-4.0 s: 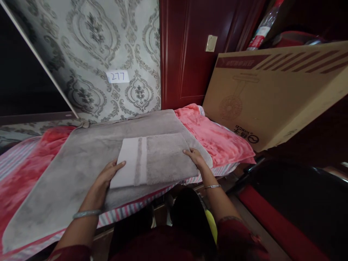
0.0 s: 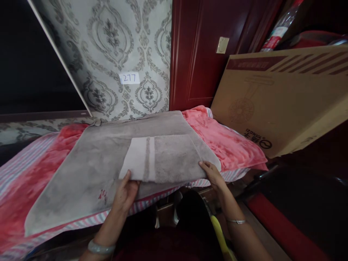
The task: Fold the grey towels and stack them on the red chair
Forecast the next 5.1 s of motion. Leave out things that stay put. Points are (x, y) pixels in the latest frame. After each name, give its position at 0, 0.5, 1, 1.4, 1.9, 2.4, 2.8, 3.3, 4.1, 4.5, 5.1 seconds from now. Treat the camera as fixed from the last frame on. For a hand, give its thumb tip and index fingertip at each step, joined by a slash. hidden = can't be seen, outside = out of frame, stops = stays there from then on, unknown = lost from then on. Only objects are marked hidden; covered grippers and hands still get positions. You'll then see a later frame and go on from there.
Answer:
small grey towel with white stripes: (164, 159) (156, 166) (150, 177) (150, 177) (143, 165) (249, 174) outside outside outside outside outside
left hand: (133, 169)/(131, 162) (124, 163)/(120, 156) (127, 181)/(123, 174) (129, 183)/(125, 176) (123, 174)/(119, 164) unknown
right hand: (197, 162)/(196, 165) (190, 175)/(185, 170) (186, 159)/(184, 161) (161, 148)/(161, 147) (173, 146)/(172, 145) (321, 194)/(311, 188) outside outside outside outside outside

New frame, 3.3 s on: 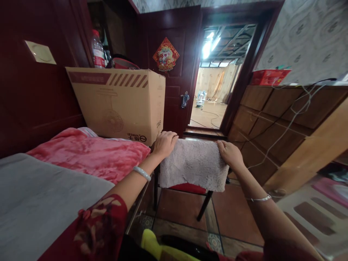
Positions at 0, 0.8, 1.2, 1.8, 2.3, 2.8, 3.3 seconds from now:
small grey towel with white stripes: (194, 156) (194, 154) (194, 156) (193, 161) (197, 163) (198, 165) hidden
left hand: (178, 138)/(178, 138) (181, 160)/(185, 141) (171, 160)/(179, 139) (158, 169)/(164, 146) (73, 228)/(81, 200) outside unknown
right hand: (217, 142)/(214, 144) (208, 160)/(203, 142) (218, 163)/(214, 143) (206, 158)/(203, 140) (189, 159)/(188, 142) (189, 159)/(189, 144) (122, 211)/(113, 197)

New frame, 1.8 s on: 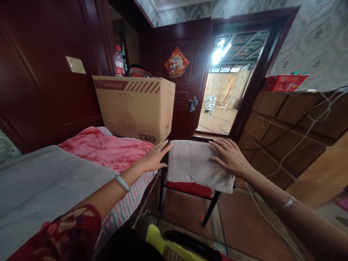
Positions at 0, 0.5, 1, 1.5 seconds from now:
left hand: (165, 165)/(172, 145) (96, 206)/(102, 184) outside/(10, 246) unknown
right hand: (211, 158)/(208, 141) (195, 158)/(194, 143) (195, 158)/(195, 144) (135, 196)/(128, 184)

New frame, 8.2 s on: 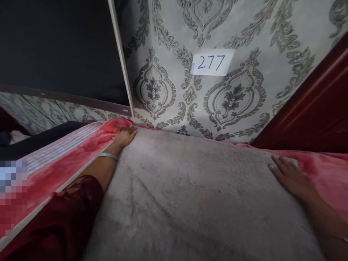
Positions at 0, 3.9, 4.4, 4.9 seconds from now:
large grey towel: (196, 196) (187, 243) outside outside
left hand: (135, 132)/(136, 129) (66, 178)/(74, 163) (70, 181)/(81, 175) (66, 182)/(79, 174)
right hand: (269, 165)/(269, 157) outside outside outside

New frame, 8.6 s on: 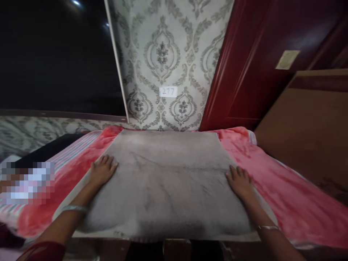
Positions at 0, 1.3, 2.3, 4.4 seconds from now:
large grey towel: (170, 174) (178, 179) (163, 172) (173, 181)
left hand: (119, 164)/(117, 158) (133, 137)/(128, 136) (106, 160)/(105, 159) (108, 163)/(107, 161)
right hand: (226, 172)/(229, 165) (210, 144)/(213, 143) (239, 172)/(243, 165) (236, 171)/(233, 166)

